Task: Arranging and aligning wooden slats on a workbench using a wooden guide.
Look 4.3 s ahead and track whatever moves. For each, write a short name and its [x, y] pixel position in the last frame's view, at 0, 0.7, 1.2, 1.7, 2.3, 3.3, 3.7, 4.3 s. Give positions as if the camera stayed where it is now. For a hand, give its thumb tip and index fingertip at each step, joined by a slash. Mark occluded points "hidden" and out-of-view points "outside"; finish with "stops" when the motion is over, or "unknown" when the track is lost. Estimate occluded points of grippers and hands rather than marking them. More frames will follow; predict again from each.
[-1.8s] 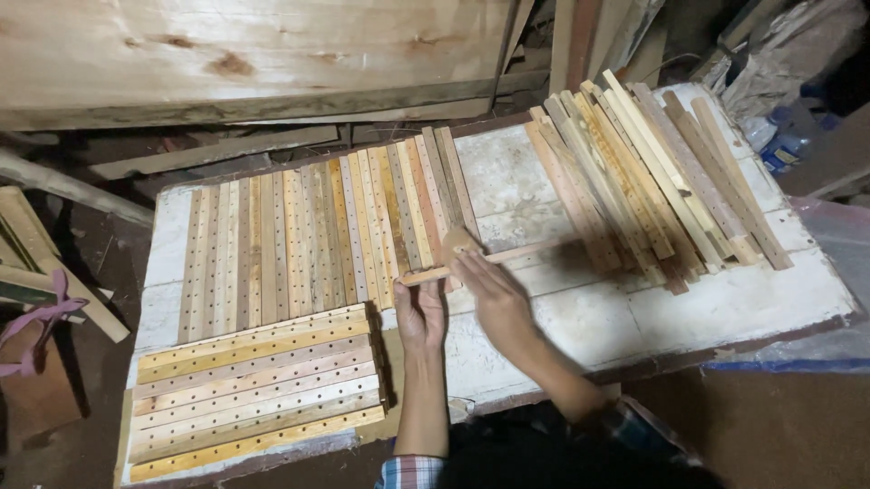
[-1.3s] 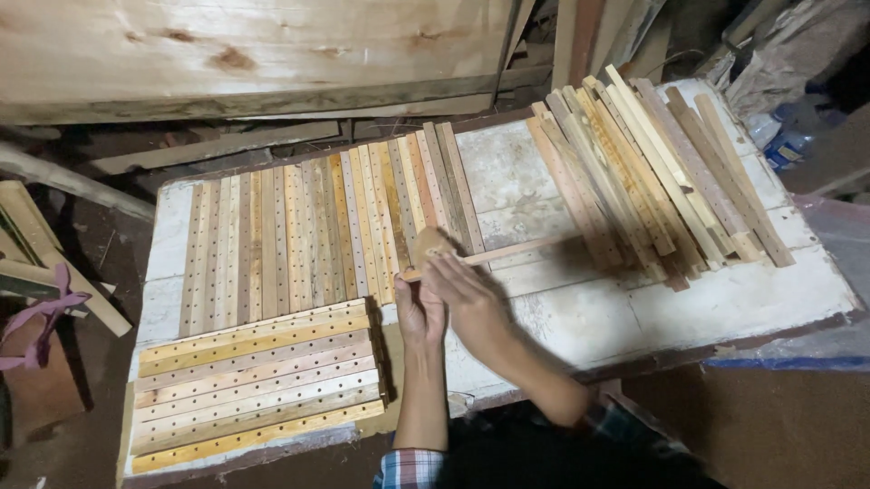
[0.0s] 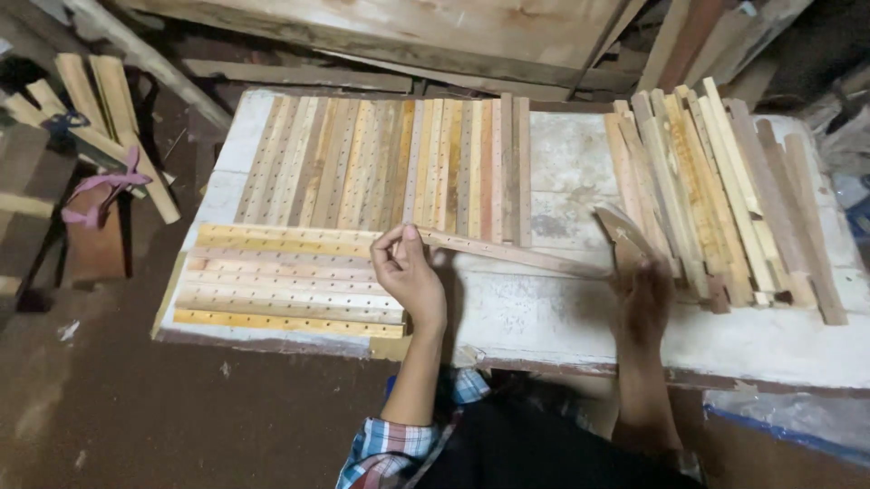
half-round tan sanding pad: [625, 240] [430, 275] [413, 279] [412, 279] [405, 280] [411, 283] [409, 280] [515, 264]
pale pink drilled wooden slat: [511, 254] [309, 322] stops
left hand: [411, 228]/[403, 235] [172, 346]/[176, 328] [167, 336]/[184, 313] [166, 339]/[180, 313] [166, 335]/[180, 312] [242, 342]/[214, 338] [266, 325]/[235, 321] [310, 316]/[250, 327]
right hand: [639, 255]/[634, 249] [459, 274]/[449, 263] [444, 278]/[434, 258] [443, 278]/[434, 259] [438, 280]/[429, 261] [441, 281]/[432, 264] [435, 280]/[427, 260] [542, 275]/[536, 259]

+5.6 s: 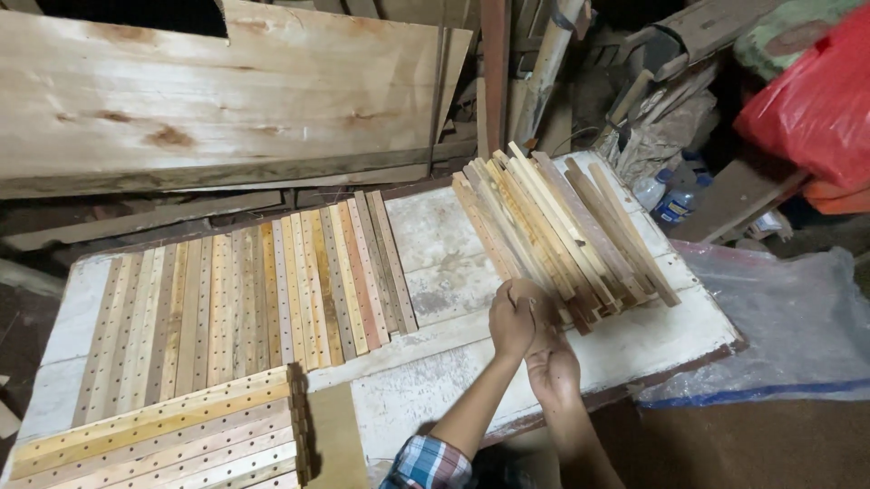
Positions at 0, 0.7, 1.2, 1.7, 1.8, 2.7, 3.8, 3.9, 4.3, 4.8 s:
half-round tan sanding pad: [538, 304] [547, 318] [534, 304] [517, 286] [509, 284] [422, 279] [487, 264] [458, 267] [446, 268] [358, 295]
tan drilled wooden slat: [487, 244] [489, 244] [466, 252] [425, 284] [428, 288] stops
left hand: [518, 297]/[510, 280] [524, 308]/[512, 281] [476, 310]/[463, 286] [348, 311]/[354, 300] [339, 310]/[347, 297] [344, 316]/[350, 302] [344, 316]/[350, 313] stops
right hand: [548, 327]/[548, 309] [559, 336]/[562, 317] [549, 325]/[553, 306] [525, 299]/[527, 292] [503, 286]/[505, 283] [436, 319]/[414, 293] [484, 294]/[474, 267] [459, 303]/[445, 275] [455, 305]/[440, 280] [378, 332]/[359, 311]

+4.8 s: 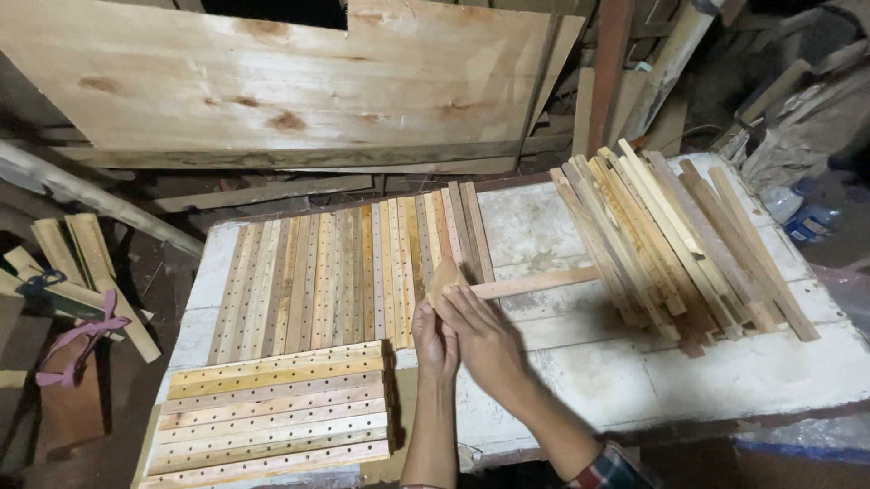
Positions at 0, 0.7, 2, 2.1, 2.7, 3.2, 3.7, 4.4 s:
half-round tan sanding pad: [446, 283] [468, 277] [456, 279] [513, 270] [472, 276] [461, 277] [570, 268] [562, 268]
right hand: [462, 321]/[446, 298] [486, 312]/[466, 292] [472, 321]/[451, 299] [524, 309]/[504, 284] [486, 318]/[466, 297] [476, 318]/[458, 297] [567, 299]/[554, 276] [556, 303]/[548, 276]

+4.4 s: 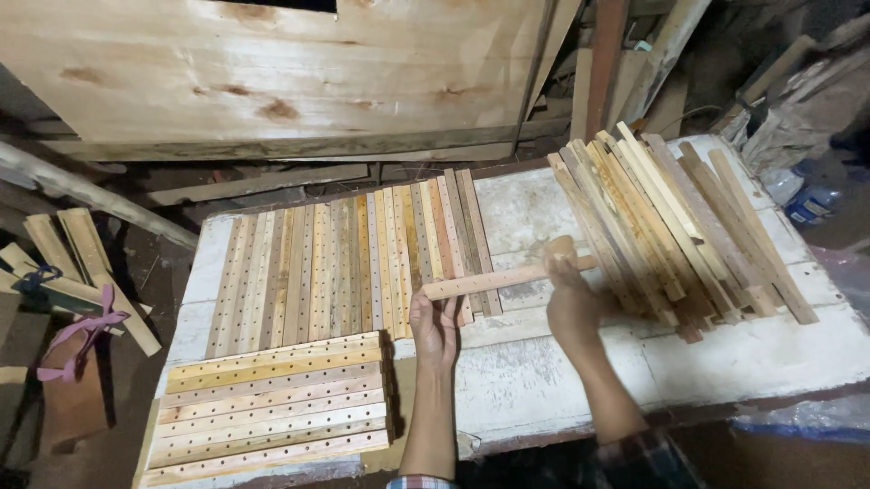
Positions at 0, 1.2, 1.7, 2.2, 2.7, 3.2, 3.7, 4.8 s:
half-round tan sanding pad: [560, 257] [559, 254] [462, 267] [471, 265] [568, 258] [540, 256] [484, 272] [466, 272]
right hand: [554, 291]/[547, 265] [559, 286]/[549, 262] [482, 307]/[461, 290] [483, 302]/[463, 282] [562, 287]/[552, 263] [542, 292]/[533, 276] [502, 307]/[482, 285] [483, 307]/[465, 290]

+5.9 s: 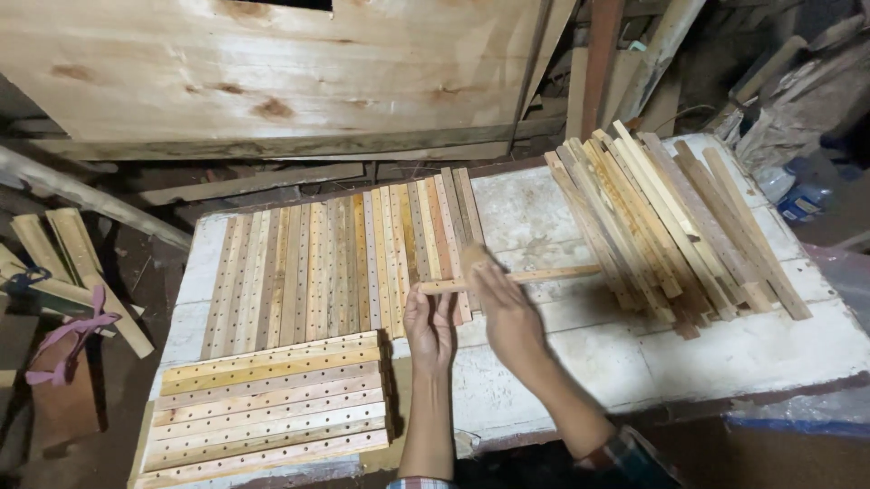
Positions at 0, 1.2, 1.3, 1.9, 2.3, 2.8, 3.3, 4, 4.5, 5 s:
half-round tan sanding pad: [474, 264] [440, 273] [459, 270] [446, 271] [566, 260] [558, 261] [453, 271] [457, 271] [466, 270] [577, 272]
right hand: [496, 301]/[474, 279] [465, 309]/[440, 292] [481, 306]/[457, 287] [469, 309]/[446, 290] [569, 295]/[557, 268] [563, 296]/[546, 264] [474, 306]/[449, 288] [476, 309]/[452, 290] [486, 309]/[463, 286] [575, 296]/[573, 285]

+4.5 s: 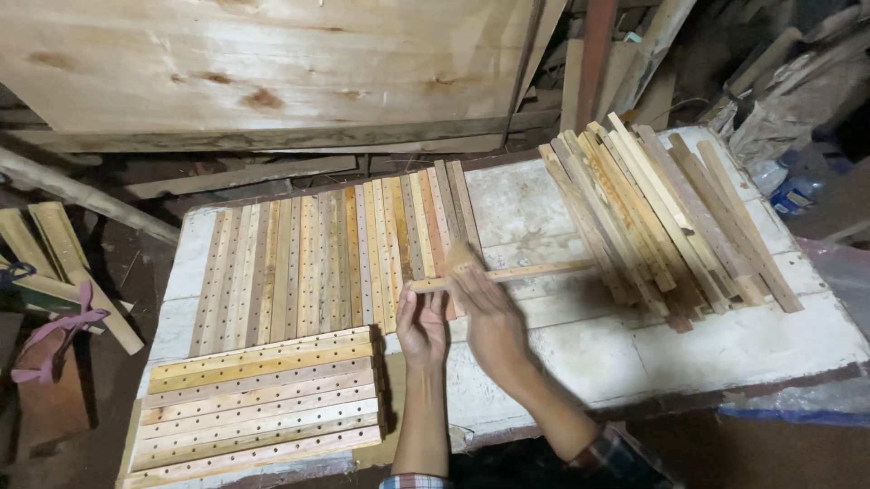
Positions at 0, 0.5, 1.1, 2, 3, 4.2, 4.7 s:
half-round tan sanding pad: [461, 262] [572, 264] [415, 273] [523, 257] [496, 259] [567, 257] [502, 261]
right hand: [481, 301]/[458, 279] [571, 289]/[568, 277] [459, 305]/[437, 285] [524, 292]/[513, 270] [500, 298]/[484, 273] [565, 291]/[556, 265] [514, 298]/[497, 273]

